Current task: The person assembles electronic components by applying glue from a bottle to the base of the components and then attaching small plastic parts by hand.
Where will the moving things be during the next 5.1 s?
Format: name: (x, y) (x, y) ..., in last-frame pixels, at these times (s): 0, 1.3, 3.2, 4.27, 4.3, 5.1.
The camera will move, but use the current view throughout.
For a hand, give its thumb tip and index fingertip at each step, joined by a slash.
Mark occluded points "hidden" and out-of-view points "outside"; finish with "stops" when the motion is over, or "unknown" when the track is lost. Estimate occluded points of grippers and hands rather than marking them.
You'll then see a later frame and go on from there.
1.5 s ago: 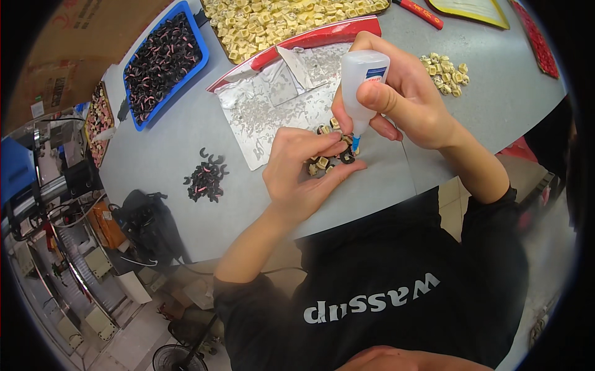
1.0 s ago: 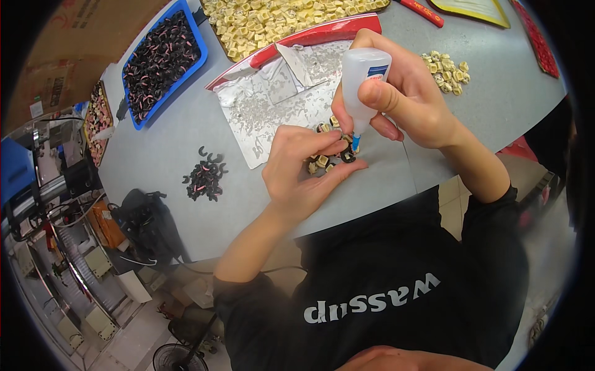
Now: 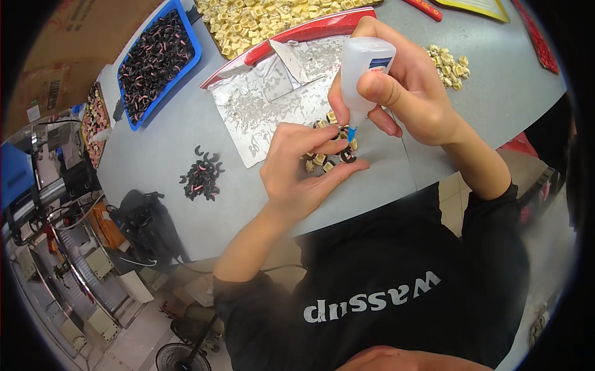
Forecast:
translucent glue bottle with blue nozzle: (362, 79) (360, 80) (376, 78) stops
black C-shaped plastic part: (348, 155) (348, 155) (315, 134) (318, 126) (316, 126) (290, 133)
left hand: (358, 164)/(335, 130) (361, 165)/(334, 129) (326, 138)/(290, 116) (329, 131)/(293, 110) (329, 130)/(293, 110) (309, 137)/(260, 129)
right hand: (370, 82)/(358, 72) (367, 87)/(357, 74) outside (430, 70)/(421, 60) (430, 69)/(420, 58) (317, 116)/(300, 104)

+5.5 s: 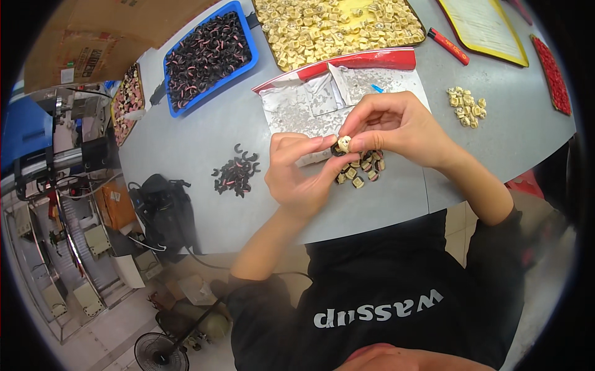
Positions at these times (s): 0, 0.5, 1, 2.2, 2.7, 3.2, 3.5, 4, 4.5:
black C-shaped plastic part: (337, 148) (344, 165) (347, 167) hidden hidden (340, 175) (349, 181) stops
small cream square component: (344, 144) (350, 164) (354, 166) (361, 197) (360, 200) (349, 172) (355, 178) stops
left hand: (351, 154)/(316, 140) (357, 170)/(333, 155) (362, 171)/(341, 160) (375, 213)/(356, 189) (374, 207)/(359, 192) (356, 185)/(344, 157) (355, 194)/(355, 159) (341, 184)/(361, 149) (346, 187)/(367, 152)
right hand: (354, 145)/(347, 133) (357, 169)/(361, 133) (357, 173)/(368, 129) (369, 204)/(370, 158) (369, 212)/(373, 155) (364, 163)/(361, 139) (365, 184)/(348, 168) (367, 180)/(356, 165) (370, 182)/(354, 164)

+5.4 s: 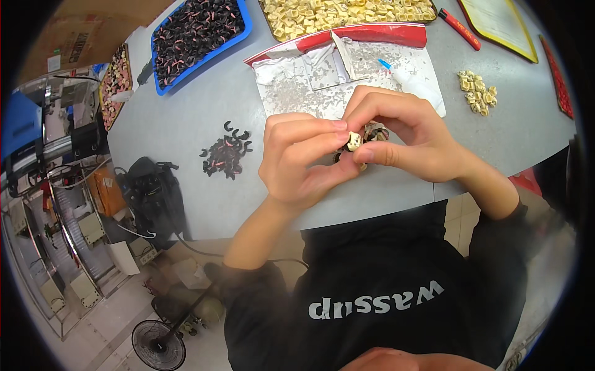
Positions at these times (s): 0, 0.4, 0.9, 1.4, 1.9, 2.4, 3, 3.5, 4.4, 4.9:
black C-shaped plastic part: (347, 145) (348, 150) (351, 163) (348, 170) (350, 168) (349, 170) (341, 157) (345, 153) (351, 142) (351, 143)
small cream square component: (354, 141) (355, 149) (356, 161) (356, 167) (356, 166) (356, 169) (351, 154) (354, 149) (357, 139) (358, 141)
left hand: (364, 150)/(345, 135) (366, 158)/(345, 147) (371, 173)/(349, 159) (377, 184)/(339, 167) (372, 176)/(345, 164) (369, 183)/(346, 166) (352, 162)/(341, 130) (343, 162)/(357, 133) (344, 146)/(363, 119) (346, 146)/(364, 122)
right hand: (361, 155)/(351, 138) (360, 164)/(359, 146) (362, 174)/(359, 152) (362, 182)/(359, 157) (361, 181)/(362, 159) (359, 184)/(362, 159) (364, 176)/(349, 133) (365, 167)/(354, 137) (361, 154)/(355, 128) (362, 156)/(355, 127)

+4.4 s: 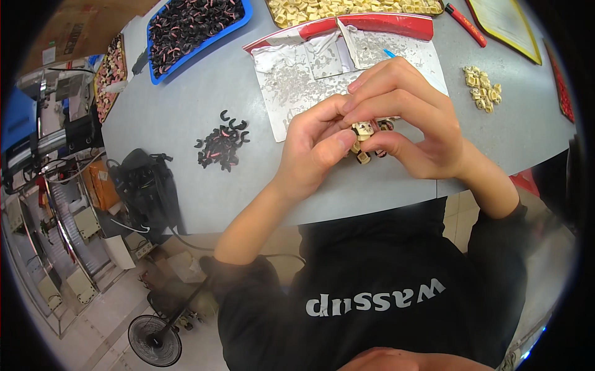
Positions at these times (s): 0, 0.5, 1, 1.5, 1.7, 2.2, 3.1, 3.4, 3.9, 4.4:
black C-shaped plastic part: (355, 133) (355, 134) (358, 138) (360, 138) (355, 140) (352, 124) (356, 134) (356, 134) (352, 129) (369, 123)
small cream square component: (363, 130) (363, 132) (365, 135) (368, 137) (363, 139) (360, 120) (364, 129) (363, 129) (357, 123) (375, 122)
left hand: (349, 137)/(368, 110) (351, 137)/(369, 113) (356, 141)/(371, 121) (358, 144)/(373, 126) (357, 151)/(365, 122) (356, 130)/(346, 111) (356, 134)/(356, 128) (358, 135)/(354, 126) (356, 136)/(344, 117) (360, 134)/(363, 118)
right hand: (366, 146)/(361, 118) (367, 148)/(362, 117) (371, 147)/(364, 122) (371, 143)/(366, 124) (371, 147)/(362, 127) (369, 134)/(371, 113) (375, 142)/(382, 116) (374, 141)/(381, 116) (376, 134)/(374, 116) (419, 68)/(432, 47)

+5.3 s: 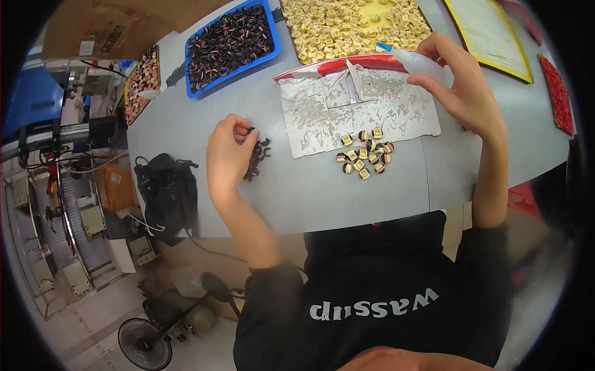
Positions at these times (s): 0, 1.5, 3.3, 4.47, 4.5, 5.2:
translucent glue bottle with blue nozzle: (417, 67) (406, 59) hidden (418, 74) stops
black C-shaped plastic part: (251, 131) (258, 121) (374, 127) stops
left hand: (255, 135)/(246, 131) (258, 126)/(255, 118) (375, 135)/(360, 115) (375, 135)/(358, 113) (375, 135)/(358, 113) (375, 140)/(360, 115)
right hand: (416, 80)/(427, 59) (396, 76)/(402, 49) unknown

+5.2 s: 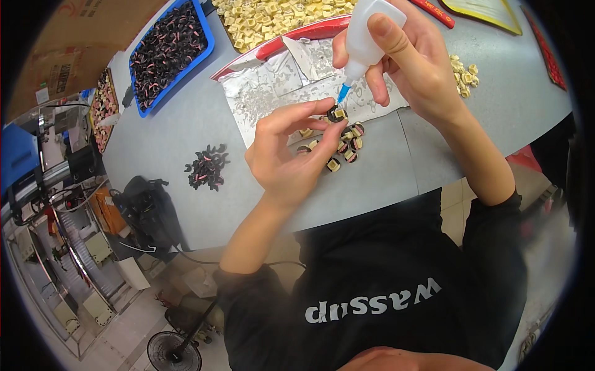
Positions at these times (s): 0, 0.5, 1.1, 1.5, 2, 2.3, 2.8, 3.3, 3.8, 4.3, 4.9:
translucent glue bottle with blue nozzle: (369, 35) (367, 40) (368, 41) (362, 48) (366, 45) (366, 41) (408, 39) (384, 86) (384, 86) (384, 86) hidden
black C-shaped plastic part: (333, 114) (331, 115) (332, 115) (332, 114) (331, 113) (329, 114) (314, 110) (308, 106) (316, 109) (295, 96) (295, 101)
small cream square component: hidden hidden hidden hidden hidden hidden hidden hidden (443, 62) (355, 12) (308, 82)
left hand: (337, 125)/(308, 102) (335, 125)/(300, 98) (336, 125)/(301, 98) (338, 124)/(305, 99) (336, 123)/(304, 101) (334, 123)/(301, 100) (322, 119)/(285, 98) (315, 115)/(284, 93) (320, 115)/(293, 97) (304, 103)/(275, 90) (307, 109)/(272, 97)
right hand: (427, 69)/(387, 40) (356, 2)/(348, 15) (358, 0)/(352, 13) (453, 82)/(405, 46) (442, 54)/(392, 27) (379, 1)/(363, 22) (399, 52)/(409, 26) (449, 62)/(464, 56) (444, 70)/(455, 59) (366, 27)/(353, 5) (321, 88)/(303, 74)

